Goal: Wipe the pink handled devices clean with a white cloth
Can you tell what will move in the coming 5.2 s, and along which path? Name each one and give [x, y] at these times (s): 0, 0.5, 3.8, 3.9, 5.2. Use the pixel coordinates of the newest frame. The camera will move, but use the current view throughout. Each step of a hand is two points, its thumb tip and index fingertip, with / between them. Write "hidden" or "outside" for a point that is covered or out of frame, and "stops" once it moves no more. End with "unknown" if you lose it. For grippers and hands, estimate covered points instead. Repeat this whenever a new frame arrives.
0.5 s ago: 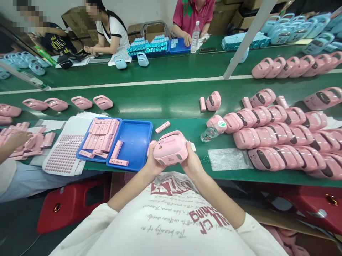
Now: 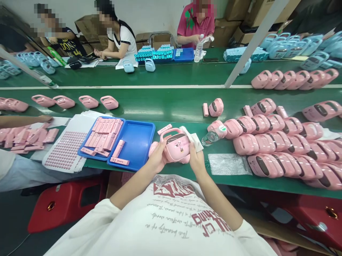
white cloth: [193, 140] [176, 141] [172, 154] [177, 151] [179, 120]
pink handled device: [176, 145] [164, 149] [187, 104] stops
small pink stick microphone: [119, 149] [119, 149] [174, 134] [172, 135] [184, 112]
left hand: [168, 140]/[171, 135] [154, 141]/[161, 139] [173, 140]/[181, 149] [174, 140]/[181, 148] [124, 164]/[116, 165]
right hand: [190, 143]/[186, 135] [177, 155]/[172, 144] [173, 171]/[164, 160] [174, 168]/[165, 157] [177, 109]/[177, 111]

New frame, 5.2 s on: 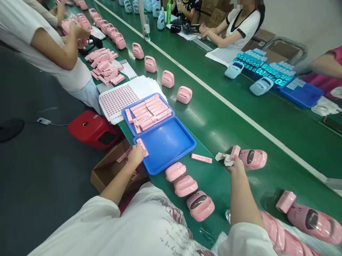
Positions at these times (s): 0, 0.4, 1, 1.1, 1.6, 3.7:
white cloth: [224, 159] [232, 161] [259, 225] [242, 215] [269, 245] [228, 222]
small pink stick microphone: [142, 147] [153, 141] [202, 181] [213, 202] [223, 255] hidden
left hand: [145, 149]/[139, 142] [155, 150]/[152, 139] [195, 189]/[197, 180] [203, 206]/[205, 193] [220, 228]/[221, 234] unknown
right hand: [235, 148]/[232, 148] [244, 156]/[240, 154] [268, 239]/[254, 219] [257, 231]/[242, 209] outside/[251, 235] [206, 232]/[215, 214]

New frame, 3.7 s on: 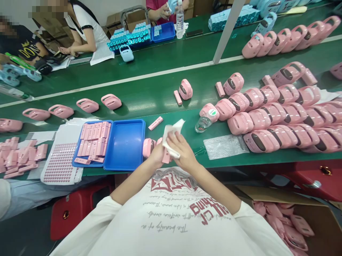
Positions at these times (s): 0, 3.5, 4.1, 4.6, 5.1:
white cloth: [173, 137] [179, 127] [192, 141] [193, 144] [208, 150]
pink handled device: [111, 102] [167, 139] [173, 150] [174, 143] [175, 155]
right hand: [170, 154]/[164, 142] [170, 150]/[169, 131] [177, 160]/[177, 131] [178, 151]/[181, 133] [198, 162]/[194, 142]

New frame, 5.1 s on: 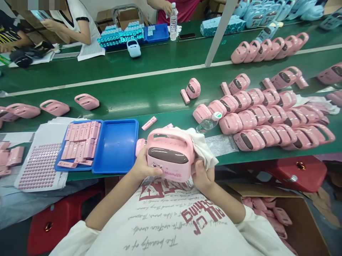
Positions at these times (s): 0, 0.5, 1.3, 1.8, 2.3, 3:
white cloth: [203, 149] [183, 134] [164, 129] [166, 131] [154, 138] [175, 133]
pink handled device: [170, 155] [171, 151] [157, 139] [157, 134] [151, 126] [140, 97]
left hand: [163, 170]/[165, 146] [176, 165]/[174, 137] [153, 129]/[164, 131] [149, 129]/[162, 130] [144, 123]/[153, 124] [146, 101]/[137, 98]
right hand: [193, 162]/[189, 142] [175, 132]/[182, 144] [159, 146]/[154, 129] [161, 155]/[166, 141] [160, 150]/[152, 146] [176, 134]/[172, 129]

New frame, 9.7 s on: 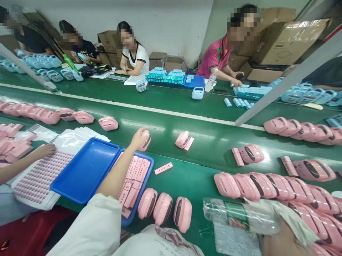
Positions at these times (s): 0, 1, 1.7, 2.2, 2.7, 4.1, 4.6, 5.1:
white cloth: [286, 220] [162, 225] [191, 218] [188, 238] [196, 221] [185, 212] [182, 199] [180, 189]
pink handled device: [144, 140] [141, 247] [156, 241] [157, 244] [171, 218] [163, 211] [161, 200] [163, 211]
clear plastic bottle: [242, 216] [225, 217] stops
left hand: [146, 137]/[146, 129] [156, 222]/[151, 202] [152, 229]/[155, 208] [170, 209]/[174, 202] outside/[163, 197] [153, 201]/[165, 189] [142, 189]/[160, 181] [148, 226]/[165, 189]
right hand: [274, 214]/[280, 207] [158, 250]/[147, 228] [183, 226]/[177, 199] [181, 240]/[170, 203] [191, 216]/[179, 203] [174, 228]/[176, 202] unknown

